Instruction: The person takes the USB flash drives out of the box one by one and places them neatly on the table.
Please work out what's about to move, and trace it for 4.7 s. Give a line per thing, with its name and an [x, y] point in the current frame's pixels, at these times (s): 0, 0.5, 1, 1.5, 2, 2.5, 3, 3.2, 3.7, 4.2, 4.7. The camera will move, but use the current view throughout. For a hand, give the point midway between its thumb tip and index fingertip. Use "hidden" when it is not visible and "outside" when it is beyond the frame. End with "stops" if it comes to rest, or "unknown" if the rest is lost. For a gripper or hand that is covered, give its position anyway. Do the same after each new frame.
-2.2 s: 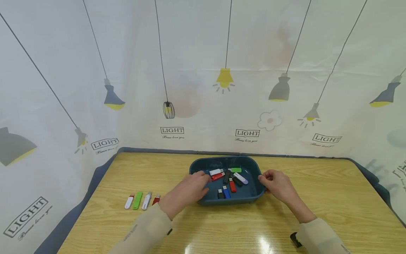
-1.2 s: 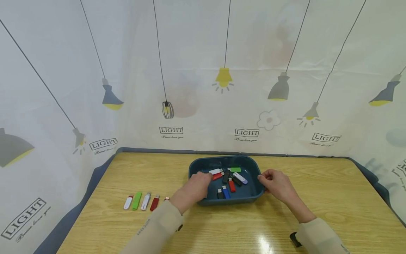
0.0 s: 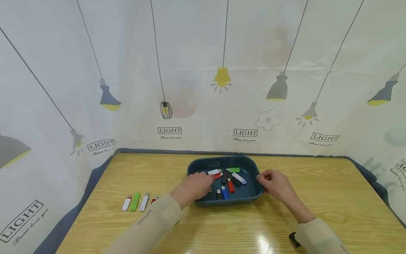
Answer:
blue USB flash drive: hidden hidden hidden [201, 177] [174, 187] [161, 208] [159, 219] [159, 219] hidden hidden hidden
left hand: [212, 183] [212, 186] [210, 184] [205, 177] [180, 185] [167, 204] [163, 216] [163, 217] [179, 197] [215, 184] [221, 190]

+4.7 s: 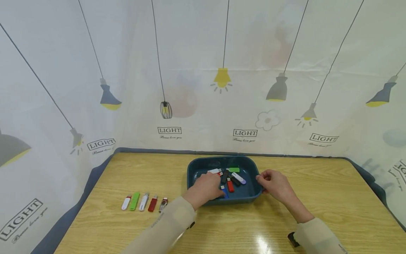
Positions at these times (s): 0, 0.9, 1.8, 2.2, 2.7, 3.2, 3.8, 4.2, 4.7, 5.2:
black USB flash drive: [217, 192] [215, 190] [212, 184] [202, 180] [181, 186] [165, 196] [151, 214] [148, 218] [147, 223] [147, 223]
left hand: [220, 190] [216, 188] [212, 185] [205, 181] [186, 185] [169, 195] [157, 211] [154, 215] [154, 211] [191, 190]

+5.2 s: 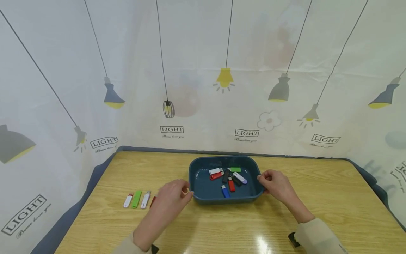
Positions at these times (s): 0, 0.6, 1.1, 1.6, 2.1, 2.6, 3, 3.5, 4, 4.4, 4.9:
blue USB flash drive: [225, 192] [225, 192] hidden hidden hidden hidden hidden [218, 181] [207, 178] [188, 181] [171, 186]
left hand: [193, 189] [223, 183] [229, 184] [226, 184] [225, 183] [224, 182] [222, 183] [217, 181] [209, 177] [193, 179] [176, 184]

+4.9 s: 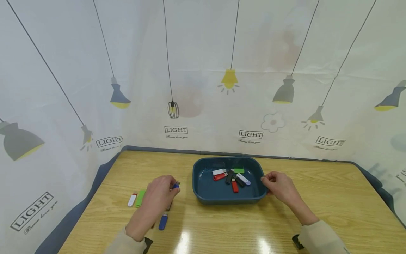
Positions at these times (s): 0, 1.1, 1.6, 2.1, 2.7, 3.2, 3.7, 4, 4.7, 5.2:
blue USB flash drive: [175, 186] [147, 207] [144, 213] [144, 220] stops
left hand: [180, 184] [152, 205] [149, 210] [149, 211] [194, 179] [222, 173] [226, 173] [224, 175] stops

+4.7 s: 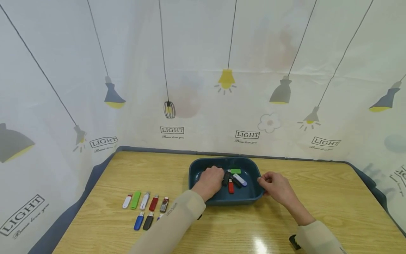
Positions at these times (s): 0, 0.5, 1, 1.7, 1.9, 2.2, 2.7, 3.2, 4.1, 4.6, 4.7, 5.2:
red USB flash drive: hidden hidden [216, 177] [194, 178] [184, 179] [174, 182] [159, 189] [143, 200] [128, 226] [128, 227] [128, 224] [128, 224]
left hand: [220, 177] [219, 176] [215, 176] [197, 176] [188, 178] [178, 182] [165, 188] [149, 198] [137, 214] [137, 211] [141, 205] [190, 182]

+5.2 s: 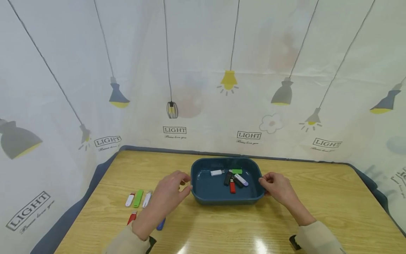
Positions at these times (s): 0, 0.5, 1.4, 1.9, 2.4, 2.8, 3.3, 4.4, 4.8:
white USB flash drive: [217, 173] [217, 173] [219, 175] [221, 177] [220, 178] [220, 176] [215, 169] [159, 183] [143, 192]
left hand: [192, 181] [218, 174] [223, 172] [221, 175] [219, 175] [219, 174] [214, 168] [163, 182] [147, 191]

